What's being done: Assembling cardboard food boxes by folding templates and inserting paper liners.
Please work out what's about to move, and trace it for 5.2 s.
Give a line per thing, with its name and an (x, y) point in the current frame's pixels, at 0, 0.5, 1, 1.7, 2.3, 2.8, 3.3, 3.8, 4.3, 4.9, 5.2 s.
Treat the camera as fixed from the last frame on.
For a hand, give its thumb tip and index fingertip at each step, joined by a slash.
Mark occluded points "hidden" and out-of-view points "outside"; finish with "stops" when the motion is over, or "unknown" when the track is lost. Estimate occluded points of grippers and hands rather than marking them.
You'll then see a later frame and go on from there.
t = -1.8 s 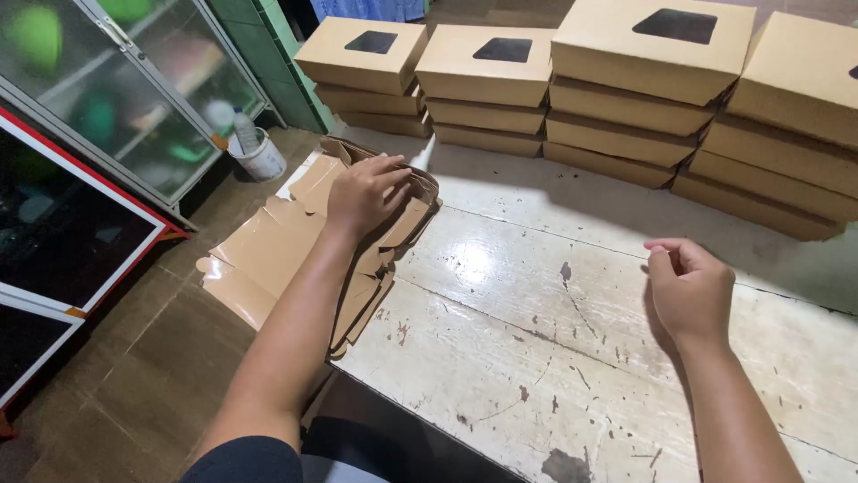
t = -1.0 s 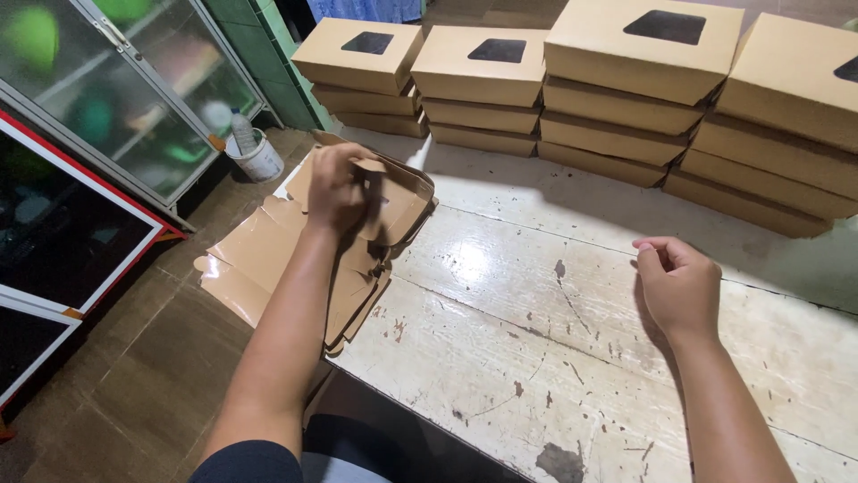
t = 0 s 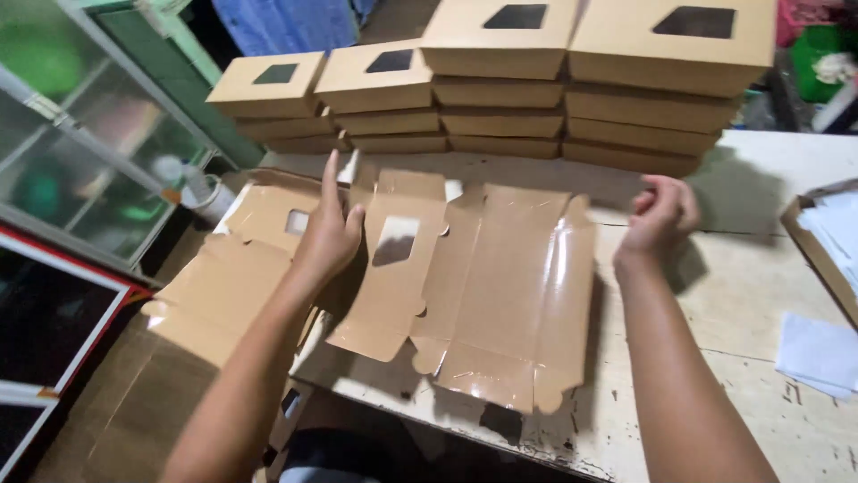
brown cardboard box template with window: (456, 284) (468, 281) (484, 277) (492, 276) (506, 276) (504, 275) (502, 278) (504, 283) (523, 288) stops
left hand: (361, 208)/(332, 152) (487, 255)/(496, 219) (528, 232)/(529, 236) (524, 241)/(534, 224) (516, 226)/(510, 204) (504, 217)/(512, 216) (503, 219)/(513, 217) (511, 226)/(518, 220) (503, 236)/(503, 203) (501, 216)/(504, 210) (495, 208)/(499, 210)
right hand: (657, 184)/(649, 182) (603, 194)/(588, 191) (590, 212)/(581, 187) (571, 237)/(579, 230) (608, 232)/(607, 205) (589, 217)/(595, 223) (532, 247)/(564, 260) (557, 235)/(570, 224) (598, 242)/(616, 227) (576, 236)/(584, 215) (544, 249)/(550, 257)

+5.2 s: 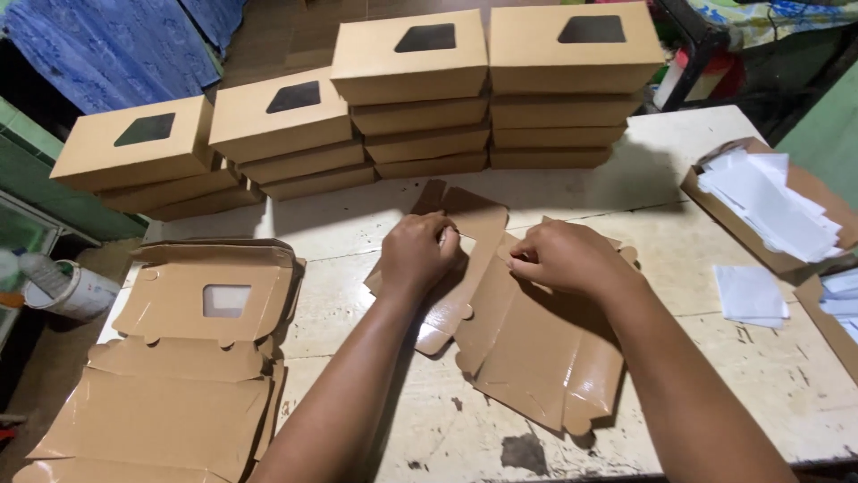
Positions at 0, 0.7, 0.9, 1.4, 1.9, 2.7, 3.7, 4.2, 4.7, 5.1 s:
brown cardboard box template with window: (499, 302) (499, 299) (509, 302) (513, 325) (505, 338) (498, 337) (504, 343) (502, 362) stops
left hand: (448, 233)/(451, 233) (448, 236)/(444, 202) (456, 243)/(446, 231) (460, 249)/(450, 245) (471, 265)/(469, 257) (473, 266)/(472, 260) (483, 267)/(483, 261) (489, 270)/(491, 268) stops
right hand: (513, 265)/(517, 269) (512, 258)/(509, 244) (544, 238)/(533, 223) (568, 227)/(562, 218) (541, 252)/(537, 235) (505, 280)/(496, 270) (521, 269)/(510, 220) (511, 257)/(500, 237) (500, 267)/(496, 252) (497, 249)/(495, 231)

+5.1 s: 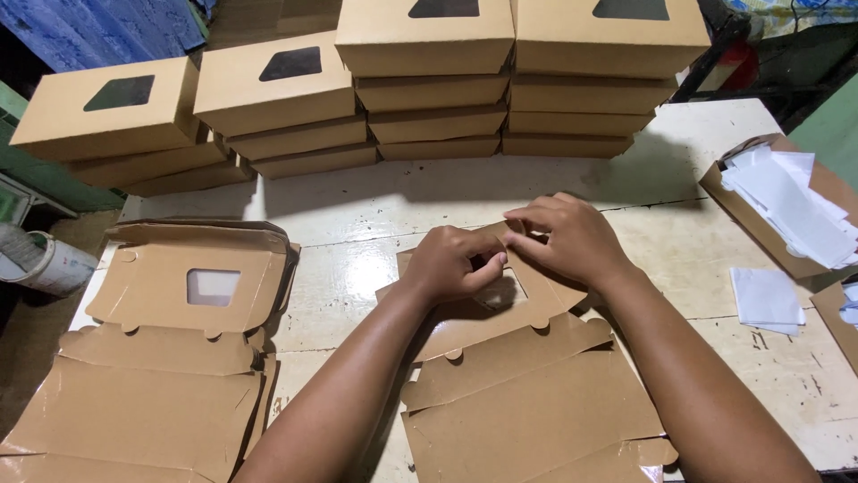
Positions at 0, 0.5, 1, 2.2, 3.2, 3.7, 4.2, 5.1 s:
brown cardboard box template with window: (512, 356) (516, 336) (515, 336) (522, 330) (529, 324) (524, 327) (524, 328) (529, 320)
left hand: (501, 259)/(497, 261) (481, 244)/(478, 182) (435, 222)/(450, 175) (457, 229)/(461, 238) (452, 216)/(462, 192) (483, 245)/(495, 228) (502, 277)/(507, 244) (475, 241)/(487, 198)
right hand: (508, 238)/(506, 219) (571, 208)/(564, 202) (580, 215)/(568, 205) (539, 240)/(547, 245) (537, 240)/(526, 209) (517, 246)/(518, 210) (517, 247)/(516, 215) (511, 273)/(508, 211)

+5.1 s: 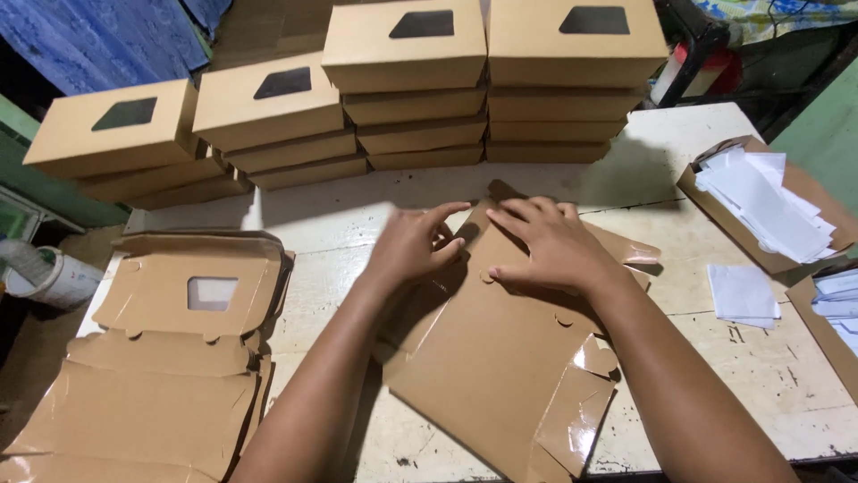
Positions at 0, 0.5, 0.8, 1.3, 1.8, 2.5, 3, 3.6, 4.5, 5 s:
brown cardboard box template with window: (512, 319) (508, 301) (511, 300) (509, 297) (506, 294) (522, 287) (537, 282) (534, 283) (538, 277) (540, 275)
left hand: (459, 246)/(469, 204) (476, 273)/(494, 231) (481, 282)/(492, 250) (484, 270)/(496, 242) (454, 230)/(471, 191) (459, 227)/(465, 200) (475, 249)/(468, 249) (470, 273)/(469, 257) (432, 223)/(418, 206) (447, 230)/(426, 235)
right hand: (494, 275)/(492, 217) (500, 256)/(520, 208) (496, 254)/(525, 209) (498, 253)/(526, 208) (474, 287)/(467, 250) (484, 284)/(485, 237) (496, 262)/(504, 226) (499, 261)/(504, 226) (510, 252)/(523, 224) (514, 249)/(529, 221)

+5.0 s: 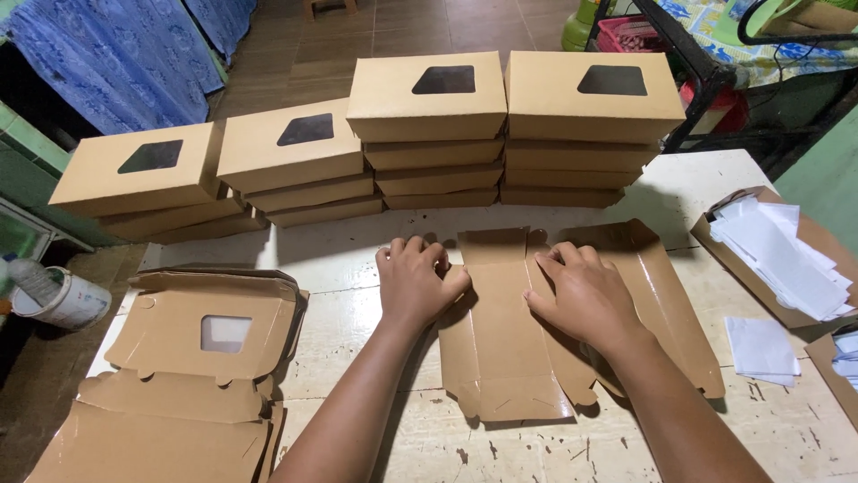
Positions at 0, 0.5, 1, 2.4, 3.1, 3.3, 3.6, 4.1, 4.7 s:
brown cardboard box template with window: (555, 319) (554, 319) (554, 323) (510, 351) (538, 349) (546, 359) (548, 351) (523, 343) (541, 339)
left hand: (462, 270)/(441, 274) (457, 284)/(447, 272) (439, 263)/(433, 224) (435, 263)/(448, 252) (459, 286)/(460, 265) (474, 295)/(455, 279) (450, 274)/(444, 286) (429, 256)/(454, 271) (447, 263)/(506, 265)
right hand: (529, 292)/(543, 262) (526, 292)/(542, 264) (526, 294)/(537, 266) (513, 348)/(510, 309) (522, 350)/(524, 323) (522, 349)/(528, 328) (521, 352)/(523, 330) (515, 347)/(505, 312) (536, 349)/(547, 341)

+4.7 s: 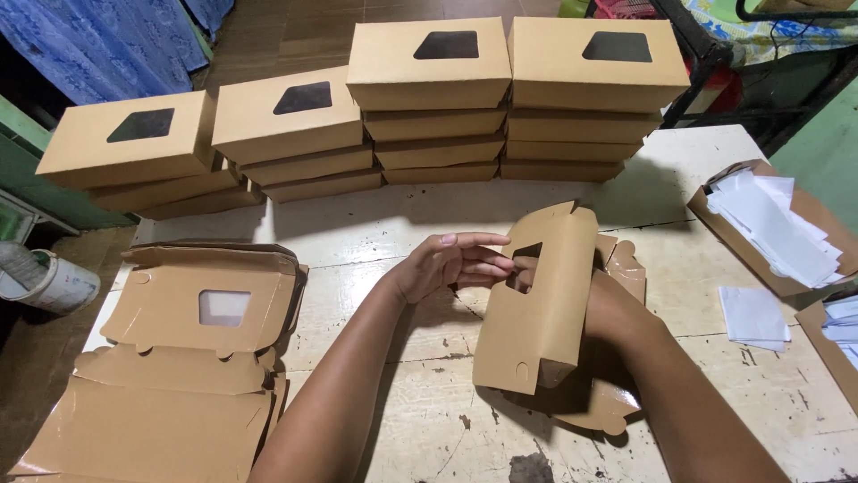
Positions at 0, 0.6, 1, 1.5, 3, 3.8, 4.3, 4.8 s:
brown cardboard box template with window: (543, 311) (513, 306) (505, 309) (485, 311) (475, 311) (478, 304) (450, 299) (482, 309)
left hand: (450, 237)/(507, 240) (439, 219)/(462, 184) (420, 229)/(418, 167) (513, 308)/(509, 237) (484, 274)/(494, 264) (475, 253)/(472, 250) (457, 266)/(467, 271) (522, 288)/(484, 261)
right hand: (538, 321)/(548, 314) (508, 327)/(486, 279) (507, 331)/(485, 286) (574, 238)/(578, 220) (519, 280)/(529, 260) (597, 191)/(567, 214) (546, 235)/(505, 247) (590, 198)/(547, 194)

